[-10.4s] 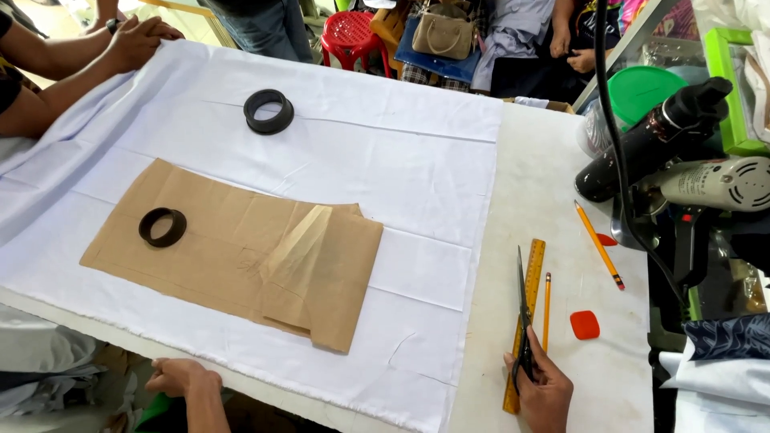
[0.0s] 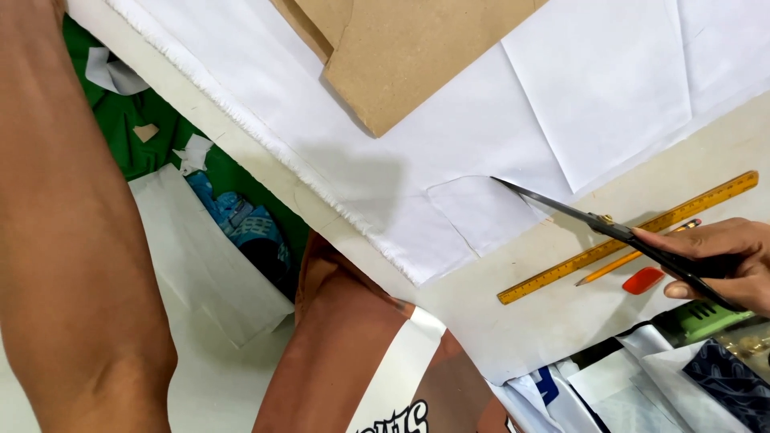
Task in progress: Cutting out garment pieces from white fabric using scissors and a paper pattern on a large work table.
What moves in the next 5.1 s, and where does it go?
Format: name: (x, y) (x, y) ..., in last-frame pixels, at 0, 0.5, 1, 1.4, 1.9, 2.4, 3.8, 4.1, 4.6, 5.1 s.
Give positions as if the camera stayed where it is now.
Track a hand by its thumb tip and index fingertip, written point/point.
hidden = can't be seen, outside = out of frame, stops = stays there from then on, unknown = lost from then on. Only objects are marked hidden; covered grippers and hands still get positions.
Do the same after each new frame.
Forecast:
black tailor's scissors: (614, 230) (607, 250) (727, 285) (673, 318) (753, 358) (765, 339) (412, 310) (448, 314) (442, 321) (439, 287)
small white fabric scrap: (484, 214) (484, 214) (484, 214) (495, 223) outside hidden hidden hidden hidden hidden
right hand: (663, 292)/(639, 228) (646, 325)/(630, 258) (727, 397)/outside (592, 366)/(664, 330) (655, 430)/(721, 330) outside/(696, 352) (375, 345)/(409, 312) (414, 352)/(446, 324) (413, 368)/(439, 330) (403, 338)/(437, 304)

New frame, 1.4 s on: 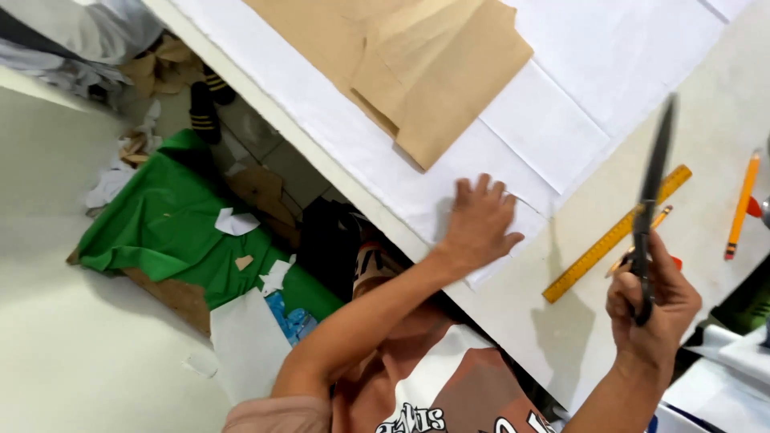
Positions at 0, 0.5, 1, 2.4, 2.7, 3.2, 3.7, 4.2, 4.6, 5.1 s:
black tailor's scissors: (647, 214) (680, 193) (626, 139) (474, 276) (506, 296) (505, 313) (494, 284) (501, 272) stops
small white fabric scrap: (520, 221) (437, 304) hidden hidden hidden hidden hidden hidden hidden hidden
left hand: (521, 236)/(503, 207) (430, 295)/(420, 287) (338, 319)/(353, 288) (263, 197)/(273, 194) (425, 172)/(439, 165) (537, 166)/(557, 142) (541, 168)/(554, 137) stops
right hand: (619, 273)/(652, 230) (655, 260)/(672, 203) (654, 228)/(613, 166) (451, 298)/(473, 286) (485, 326)/(508, 310) (489, 350)/(505, 326) (474, 325)/(496, 300) (479, 307)/(502, 287) stops

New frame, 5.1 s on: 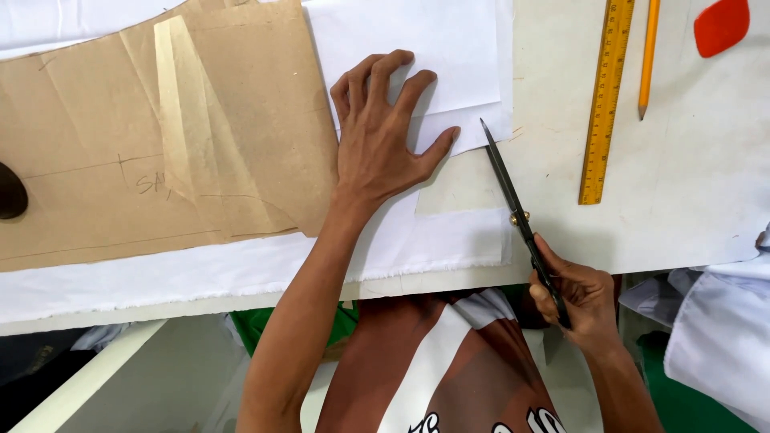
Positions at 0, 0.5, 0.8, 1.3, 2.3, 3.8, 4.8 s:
black tailor's scissors: (522, 223) (520, 208) (518, 203) (513, 194) (507, 181) (492, 148) (490, 131)
right hand: (532, 289)/(540, 239) (534, 268)/(535, 223) (527, 273)/(535, 220) (520, 261)/(529, 210) (513, 252)/(525, 198) (501, 221)/(511, 166) (499, 205)/(507, 150)

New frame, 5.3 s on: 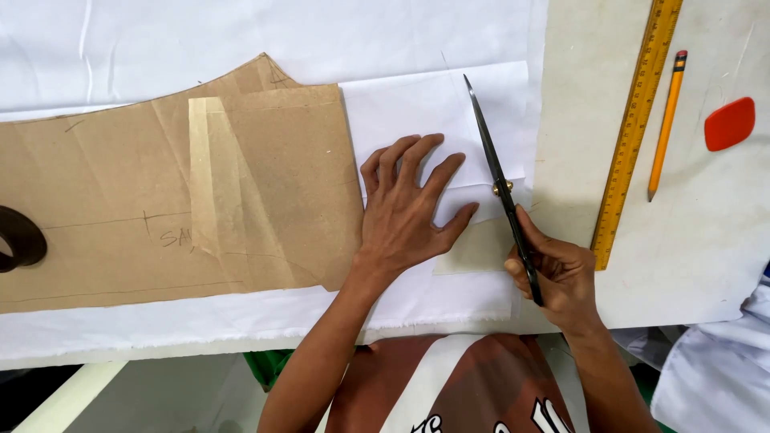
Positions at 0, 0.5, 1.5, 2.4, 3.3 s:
black tailor's scissors: (504, 191) (504, 185) (518, 224) (351, 347) outside
left hand: (472, 207)/(460, 160) (471, 207)/(461, 161) (474, 211)/(461, 170) (262, 318)/(332, 330) outside
right hand: (506, 265)/(517, 211) (510, 259)/(520, 208) (523, 295)/(531, 237) (370, 380)/(370, 324) outside

